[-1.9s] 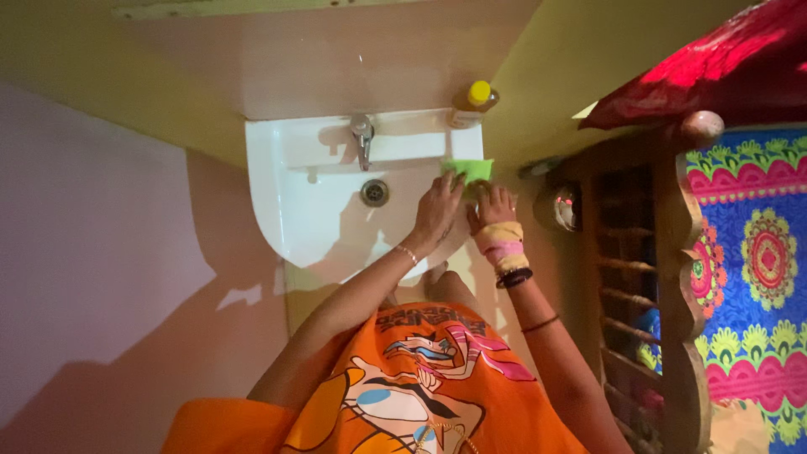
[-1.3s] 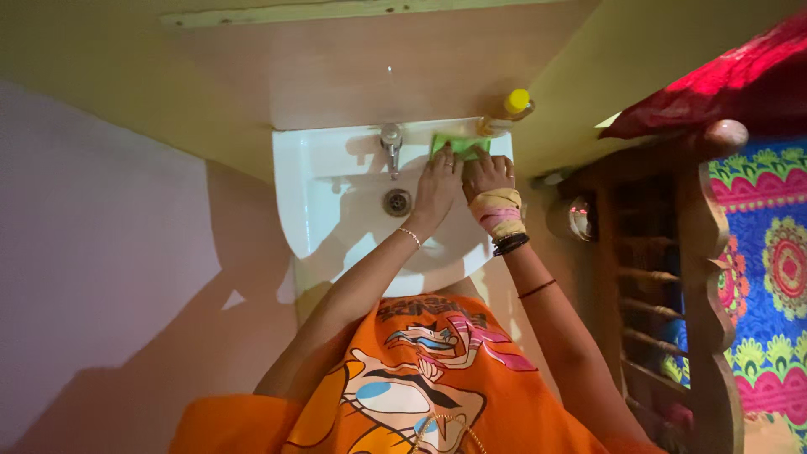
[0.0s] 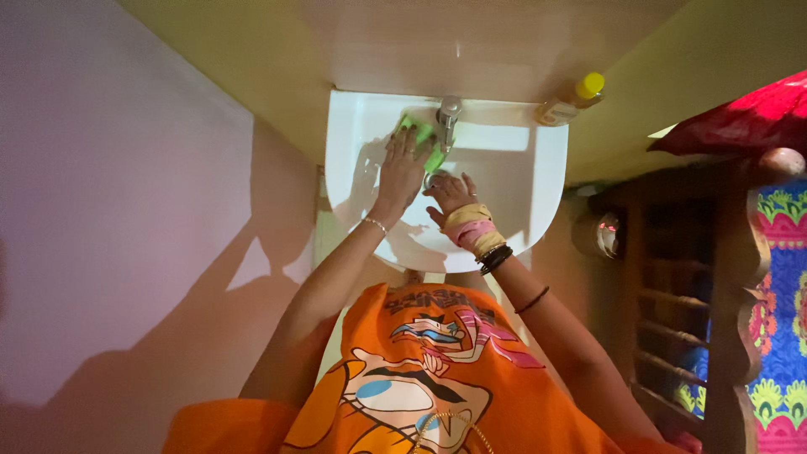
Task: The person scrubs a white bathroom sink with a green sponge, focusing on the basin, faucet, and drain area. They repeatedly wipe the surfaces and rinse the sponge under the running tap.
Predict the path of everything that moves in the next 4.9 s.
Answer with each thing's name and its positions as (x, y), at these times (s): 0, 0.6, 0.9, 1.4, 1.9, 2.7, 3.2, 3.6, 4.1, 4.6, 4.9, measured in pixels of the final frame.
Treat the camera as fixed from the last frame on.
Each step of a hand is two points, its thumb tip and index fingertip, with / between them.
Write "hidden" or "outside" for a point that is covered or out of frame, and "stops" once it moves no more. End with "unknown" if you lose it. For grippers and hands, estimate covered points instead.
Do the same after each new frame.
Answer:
green sponge cloth: (420, 143) (359, 116) (356, 147) (345, 165) (338, 230) (420, 281) (514, 276) (536, 229) (554, 173) (548, 213) (543, 232)
left hand: (421, 161)/(432, 137) (353, 129)/(359, 108) (355, 165)/(357, 138) (342, 181)/(349, 160) (351, 249)/(350, 229) (404, 307)/(410, 284) (488, 290)/(508, 273) (506, 251)/(535, 227) (531, 195)/(552, 172) (524, 230)/(546, 208) (525, 251)/(541, 231)
right hand: (430, 210)/(427, 191) (386, 186)/(380, 170) (373, 199)/(366, 177) (366, 207)/(360, 176) (366, 263)/(357, 240) (427, 316)/(421, 296) (494, 309)/(510, 283) (527, 264)/(542, 241) (548, 205)/(561, 181) (536, 244)/(551, 220) (535, 261)/(547, 242)

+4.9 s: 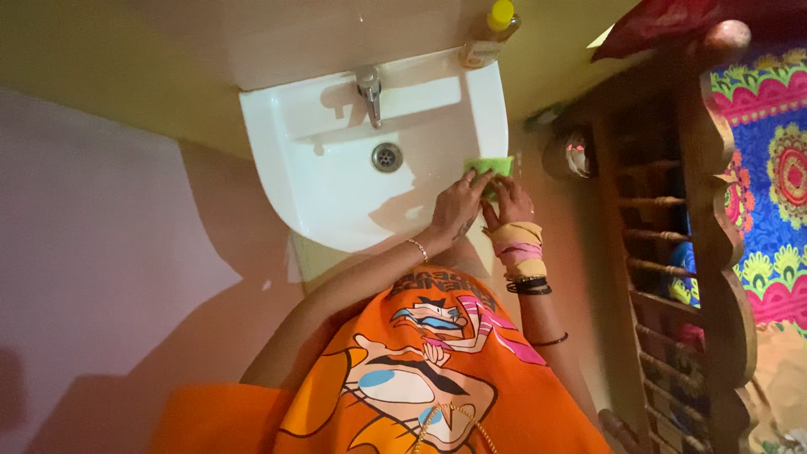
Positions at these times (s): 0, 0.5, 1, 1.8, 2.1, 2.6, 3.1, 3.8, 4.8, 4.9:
green sponge cloth: (488, 172) (462, 182) (376, 172) (289, 106) (280, 89) (275, 50) (286, 44) (288, 113) (351, 170) (375, 162)
left hand: (478, 196)/(487, 171) (443, 205)/(454, 187) (369, 192)/(374, 176) (282, 131)/(290, 112) (276, 111)/(276, 95) (268, 73)/(267, 50) (285, 65)/(283, 50) (290, 135)/(286, 116) (349, 187)/(352, 174) (370, 179)/(376, 166)
right hand: (486, 202)/(492, 179) (451, 218)/(457, 194) (381, 207)/(383, 179) (305, 154)/(301, 123) (295, 135)/(287, 106) (296, 96)/(289, 67) (297, 72)/(290, 46) (299, 139)/(296, 113) (353, 204)/(358, 181) (374, 196)/(381, 173)

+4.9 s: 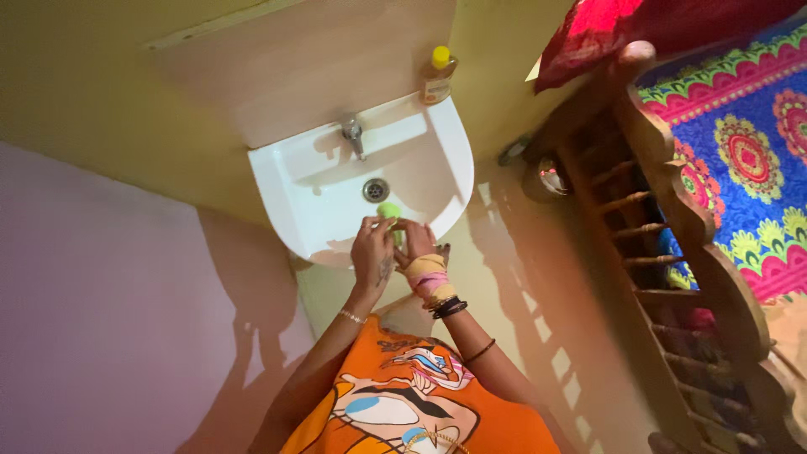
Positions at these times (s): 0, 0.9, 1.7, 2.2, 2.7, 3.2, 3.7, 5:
green sponge cloth: (391, 217) (425, 115) (376, 92) (404, 102) (436, 100) (450, 109) (467, 161) (365, 215)
left hand: (389, 233)/(392, 220) (424, 136)/(426, 114) (380, 117)/(377, 98) (410, 131)/(403, 106) (436, 124)/(436, 101) (448, 133)/(450, 112) (458, 184)/(465, 164) (372, 238)/(369, 220)
right hand: (393, 248)/(397, 226) (436, 166)/(430, 138) (396, 125)/(391, 98) (419, 131)/(413, 105) (451, 127)/(448, 102) (466, 136)/(458, 112) (473, 189)/(473, 164) (384, 236)/(378, 218)

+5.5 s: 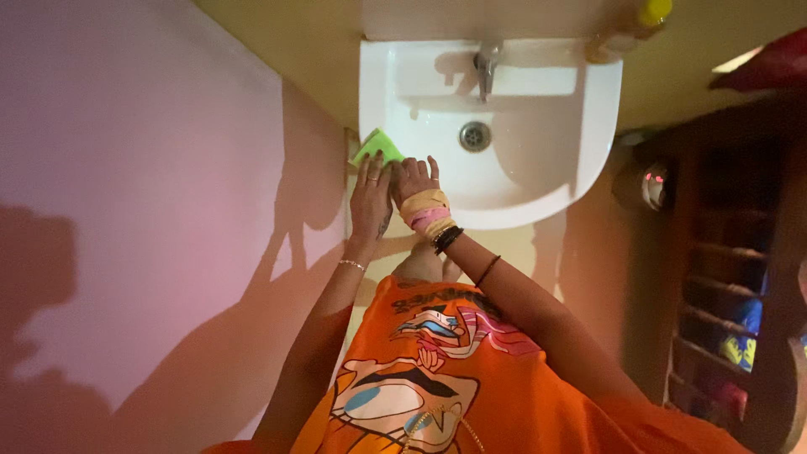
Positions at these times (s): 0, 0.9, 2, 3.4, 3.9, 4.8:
green sponge cloth: (377, 151) (408, 106) (532, 177) (530, 68) (571, 88) (598, 89)
left hand: (384, 184)/(388, 164) (411, 132)/(416, 102) (518, 179)/(533, 170) (539, 83)/(525, 56) (566, 103)/(573, 85) (586, 111)/(592, 90)
right hand: (397, 188)/(398, 166) (425, 150)/(430, 117) (559, 177)/(571, 153) (556, 120)/(558, 95) (612, 131)/(614, 111) (616, 126)/(625, 96)

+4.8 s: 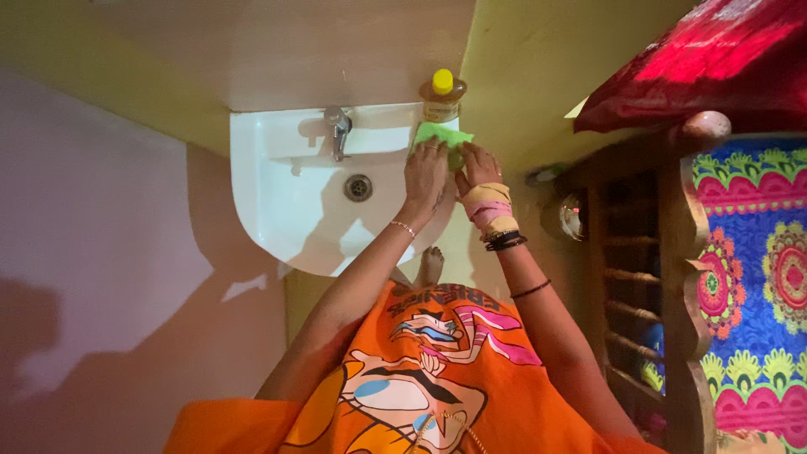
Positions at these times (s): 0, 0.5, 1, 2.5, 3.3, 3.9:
green sponge cloth: (443, 141) (422, 133) (429, 138) (446, 173) (437, 187) (424, 143)
left hand: (439, 159)/(442, 141) (421, 156)/(418, 137) (438, 168)/(429, 146) (436, 194)/(438, 169) (430, 211)/(427, 185) (433, 169)/(425, 165)
right hand: (460, 173)/(461, 147) (440, 160)/(433, 140) (446, 167)/(439, 145) (449, 206)/(450, 178) (440, 221)/(438, 195) (426, 170)/(421, 147)

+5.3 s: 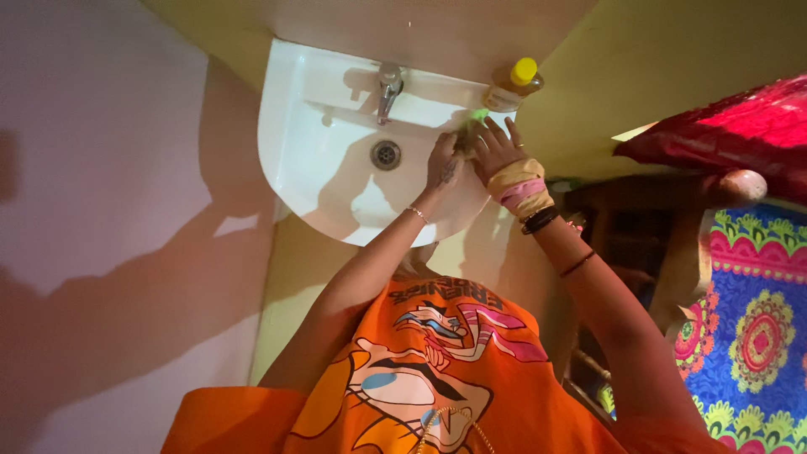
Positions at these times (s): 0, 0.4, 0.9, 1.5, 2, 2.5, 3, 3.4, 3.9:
green sponge cloth: (472, 125) (474, 161) (470, 185) (475, 122) (473, 123) (461, 193) (459, 183) (468, 117) (466, 131)
left hand: (460, 148)/(461, 135) (458, 182)/(460, 161) (453, 202)/(456, 193) (463, 133)/(476, 116) (456, 134)/(469, 117) (444, 200)/(452, 181) (445, 193)/(447, 173) (454, 131)/(459, 111) (455, 143)/(458, 125)
right hand: (479, 162)/(475, 137) (472, 199)/(476, 172) (469, 218)/(471, 194) (487, 153)/(493, 123) (482, 150)/(485, 125) (468, 216)/(469, 187) (465, 210)/(467, 179) (474, 145)/(475, 115) (473, 159)/(476, 131)

